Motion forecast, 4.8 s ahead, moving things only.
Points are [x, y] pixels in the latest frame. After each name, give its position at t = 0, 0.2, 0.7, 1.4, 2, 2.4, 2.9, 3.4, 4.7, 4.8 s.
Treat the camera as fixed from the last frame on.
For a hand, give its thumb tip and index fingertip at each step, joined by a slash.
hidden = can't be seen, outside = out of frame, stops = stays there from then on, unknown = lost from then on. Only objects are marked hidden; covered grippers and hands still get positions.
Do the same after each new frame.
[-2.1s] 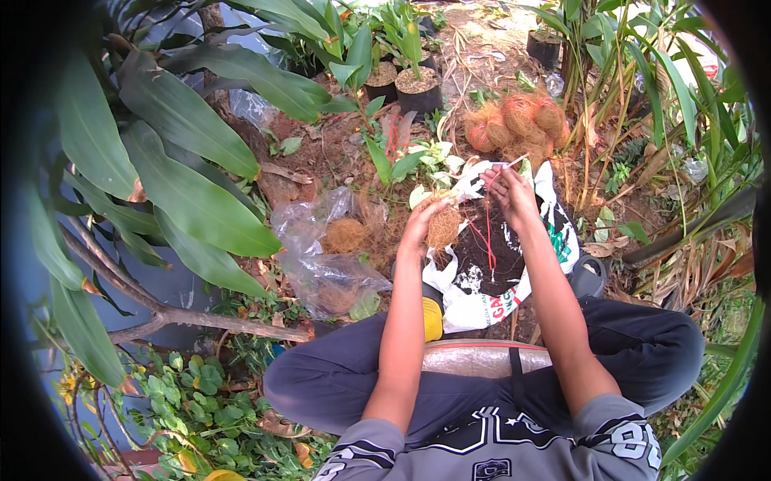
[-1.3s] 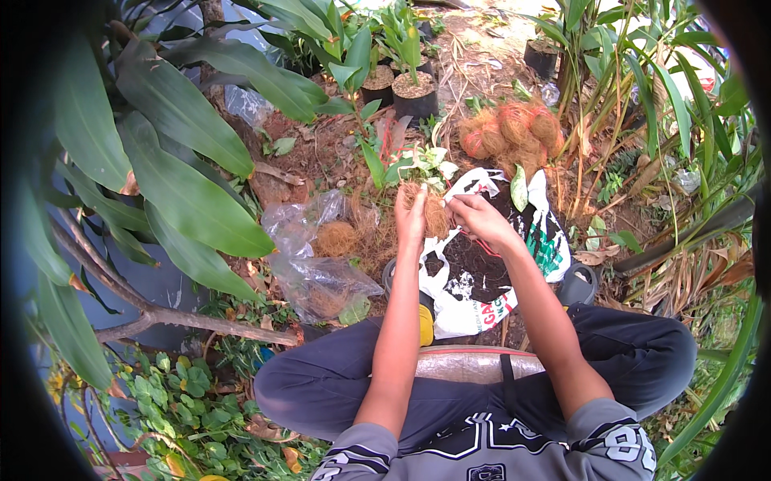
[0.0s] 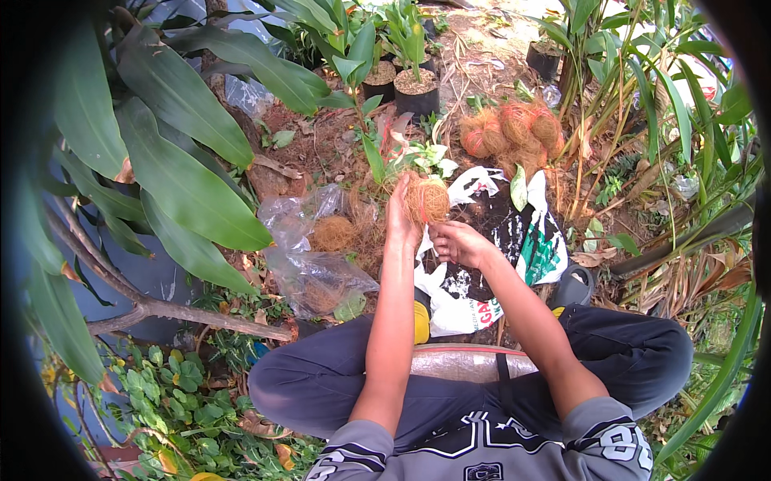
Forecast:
coconut fiber ball with plant stem: [428, 201] [443, 214] [430, 195] [437, 209] [435, 197] [439, 214] [427, 205] [428, 208] [437, 209] [436, 208]
red plastic string: [430, 222] [467, 211] [425, 221] [471, 227] [428, 207] [461, 218] [446, 203] [463, 224] [457, 206] [453, 205]
left hand: [403, 179]/[417, 174] [430, 185]/[438, 182] [406, 176]/[421, 172] [418, 182]/[427, 178] [409, 175]/[424, 174] [424, 183]/[435, 178] [408, 178]/[414, 172] [407, 179]/[418, 171] [426, 180]/[424, 174] [424, 180]/[419, 173]
right hand: [433, 222]/[436, 232] [467, 199]/[469, 207] [427, 218]/[429, 230] [463, 203]/[462, 210] [432, 205]/[427, 222] [455, 212]/[456, 218] [446, 197]/[444, 210] [456, 202]/[460, 213] [461, 191]/[459, 200] [459, 191]/[456, 200]

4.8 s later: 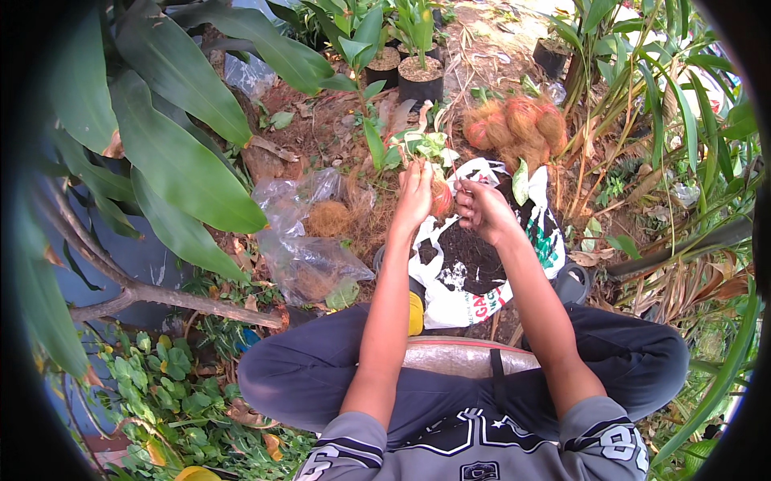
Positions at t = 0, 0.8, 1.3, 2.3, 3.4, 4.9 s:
coconut fiber ball with plant stem: [437, 197] [441, 196] [439, 205] [441, 198] [437, 193] [389, 169]
red plastic string: [457, 195] [466, 204] [459, 194] [472, 228] [451, 192] [446, 195]
left hand: [427, 167]/[422, 160] [422, 163]/[432, 155] [435, 175]/[434, 165] [435, 171]/[427, 156] [423, 160]/[430, 154] [350, 155]/[358, 145]
right hand: [463, 181]/[459, 190] [470, 183]/[471, 193] [470, 173]/[459, 181] [469, 177]/[466, 187] [454, 178]/[452, 190] [453, 197]/[460, 222]

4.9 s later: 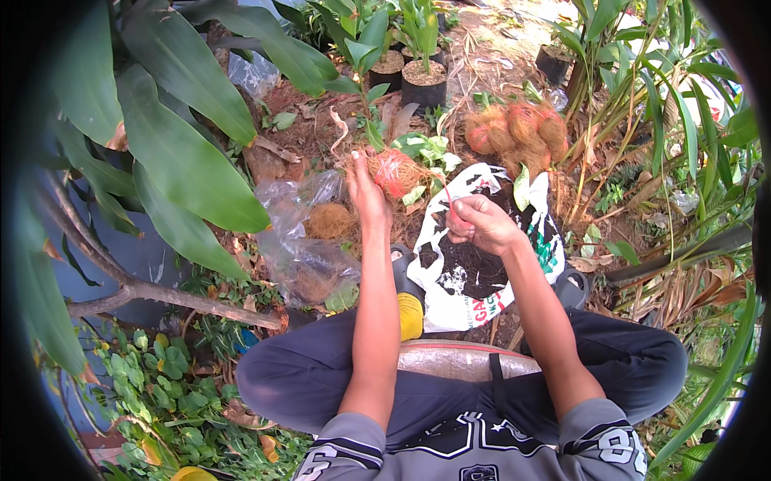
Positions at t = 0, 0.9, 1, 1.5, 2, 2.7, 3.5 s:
coconut fiber ball with plant stem: [393, 172] [447, 235] [453, 226] [415, 177] [463, 214] [450, 216] [461, 148]
red plastic string: [449, 198] [498, 188] [494, 181] [416, 206] hidden hidden hidden
left hand: [354, 157]/[362, 147] [458, 199]/[466, 195] [458, 189]/[459, 183] [378, 160]/[394, 155] [454, 174]/[461, 172] [436, 187]/[441, 181] [390, 182]/[394, 181]
right hand: [457, 201]/[462, 226] [534, 155]/[535, 167] [529, 152]/[526, 167] [421, 211]/[428, 235] [461, 203]/[450, 203] [455, 204]/[443, 211] [450, 140]/[470, 152]

